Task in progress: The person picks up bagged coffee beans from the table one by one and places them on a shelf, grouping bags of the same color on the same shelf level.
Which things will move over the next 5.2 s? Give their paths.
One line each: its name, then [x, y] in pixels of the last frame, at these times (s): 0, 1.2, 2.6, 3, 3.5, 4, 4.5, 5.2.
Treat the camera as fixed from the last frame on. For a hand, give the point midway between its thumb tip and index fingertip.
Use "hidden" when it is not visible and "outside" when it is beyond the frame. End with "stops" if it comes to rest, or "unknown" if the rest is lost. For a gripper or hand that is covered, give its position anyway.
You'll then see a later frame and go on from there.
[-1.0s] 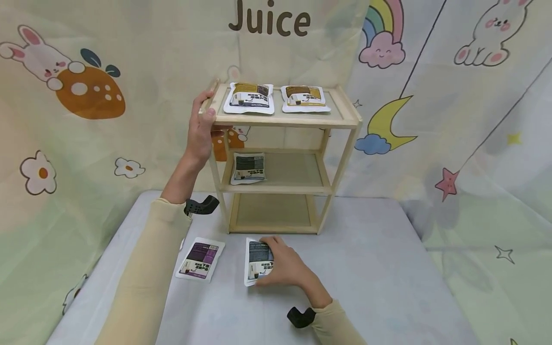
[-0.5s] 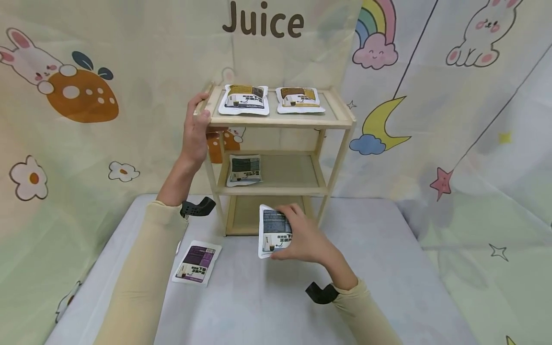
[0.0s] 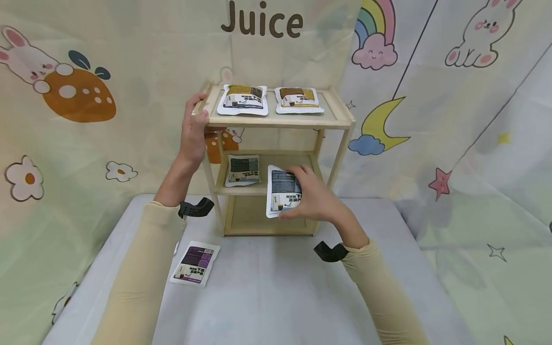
blue and white coffee bag: [285, 191] [284, 164] stops
left hand: [206, 101] [207, 101] [206, 102] [206, 102] [206, 102] [206, 101] [206, 101] [182, 126]
right hand: [282, 193] [282, 163] [282, 167] [281, 168] [293, 173] [352, 143] [358, 111] [347, 114]

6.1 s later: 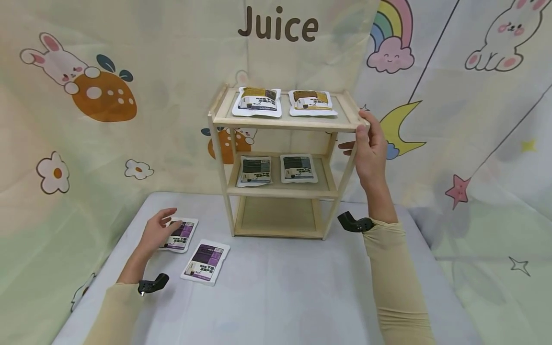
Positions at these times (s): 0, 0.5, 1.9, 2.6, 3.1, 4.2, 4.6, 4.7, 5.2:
purple and white coffee bag: [177, 234] [178, 234] [216, 244] [259, 254] [265, 256] [269, 214] [267, 212] stops
left hand: [179, 214] [182, 233] [220, 242] [256, 241] [272, 255] [271, 208] [271, 205] [271, 205] [267, 208]

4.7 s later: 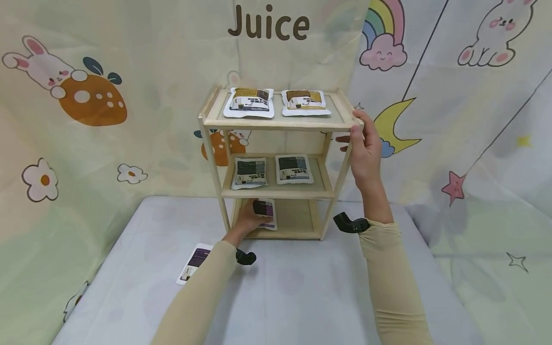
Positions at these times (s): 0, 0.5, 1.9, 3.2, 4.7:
purple and white coffee bag: [200, 265] [200, 265] [205, 264] [212, 270] [289, 222]
left hand: [267, 207] [263, 210] [227, 252] [219, 262] [294, 215]

